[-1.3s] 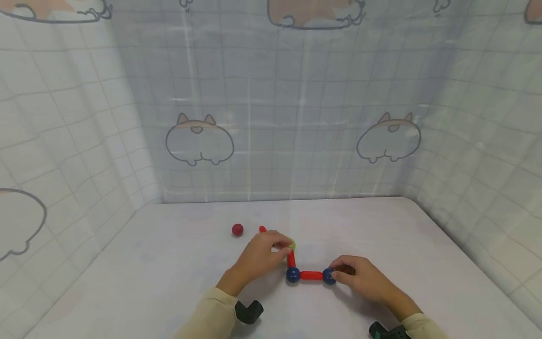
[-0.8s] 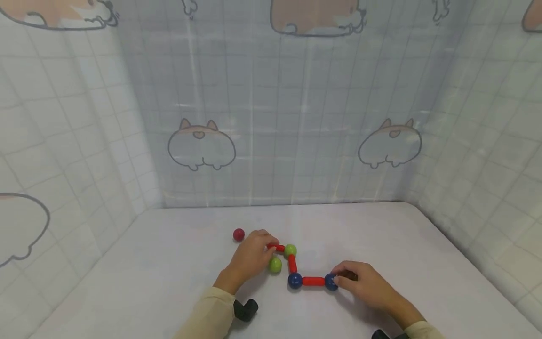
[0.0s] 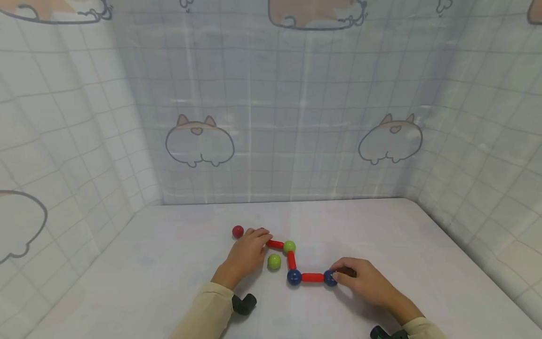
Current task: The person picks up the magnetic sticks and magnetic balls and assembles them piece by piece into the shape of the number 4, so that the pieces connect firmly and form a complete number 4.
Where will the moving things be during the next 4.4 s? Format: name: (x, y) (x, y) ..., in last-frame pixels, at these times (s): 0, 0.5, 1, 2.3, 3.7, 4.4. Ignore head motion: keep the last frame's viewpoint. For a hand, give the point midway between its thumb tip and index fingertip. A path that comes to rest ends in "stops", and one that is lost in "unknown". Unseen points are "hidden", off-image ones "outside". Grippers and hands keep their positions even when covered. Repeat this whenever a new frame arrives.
red magnetic stick: hidden hidden (263, 246) (253, 246) (296, 247) (319, 260)
left hand: (262, 246) (257, 251) (255, 249) (250, 250) (290, 241) (313, 256)
right hand: (323, 276) (324, 284) (325, 287) (324, 285) (325, 288) (325, 290)

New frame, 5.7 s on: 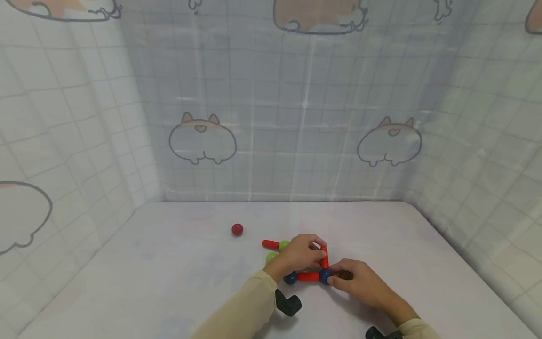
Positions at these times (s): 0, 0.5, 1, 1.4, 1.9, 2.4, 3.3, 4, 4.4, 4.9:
left hand: (320, 254) (319, 255) (318, 257) (304, 242) (272, 241) (261, 243) (264, 258) (266, 260) (268, 260) (266, 248)

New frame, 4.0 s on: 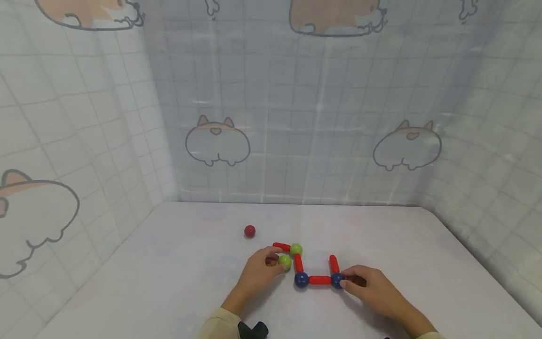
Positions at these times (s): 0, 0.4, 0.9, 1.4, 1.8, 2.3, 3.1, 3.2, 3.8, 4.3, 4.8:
green magnetic ball: (285, 262) (285, 262) (284, 250) (286, 249) (290, 252) (292, 255) (307, 242) (307, 240) (316, 239) (322, 239) (325, 241)
left hand: (278, 262) (280, 262) (278, 250) (278, 247) (284, 249) (285, 251) (303, 240) (303, 238) (313, 237) (319, 239) (322, 240)

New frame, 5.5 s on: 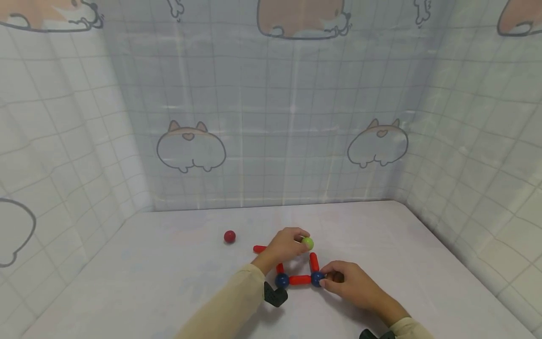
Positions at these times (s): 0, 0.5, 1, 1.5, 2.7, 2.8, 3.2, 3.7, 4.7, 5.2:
left hand: (304, 244) (305, 247) (304, 249) (305, 249) (264, 240) (261, 243) (260, 250) (265, 255) (259, 251) (260, 252)

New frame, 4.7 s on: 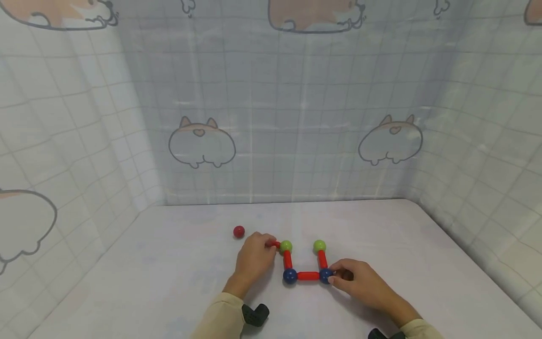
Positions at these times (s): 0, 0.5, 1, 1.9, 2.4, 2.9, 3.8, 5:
red magnetic stick: (274, 244) (274, 245) (273, 246) (274, 248) (275, 249) (273, 249) (266, 267) (304, 292)
left hand: (268, 247) (269, 249) (269, 249) (270, 251) (271, 252) (270, 251) (265, 257) (302, 287)

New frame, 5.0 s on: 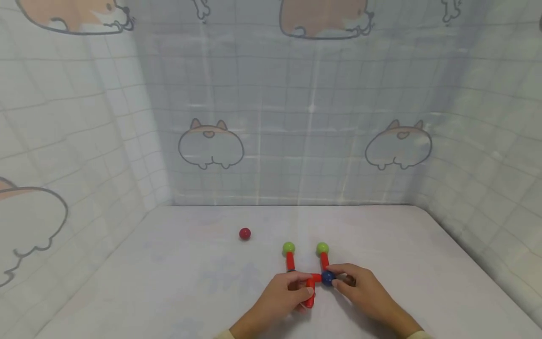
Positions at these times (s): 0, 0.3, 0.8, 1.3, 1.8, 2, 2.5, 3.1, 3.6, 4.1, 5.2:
red magnetic stick: (310, 293) (315, 298) (320, 297) (325, 292) (326, 290) (327, 290) (329, 293) (331, 293) (331, 293) (328, 298) (328, 298)
left hand: (308, 288) (313, 294) (318, 300) (325, 296) (324, 295) (322, 297) (322, 302) (324, 304) (321, 303) (297, 267) (236, 243)

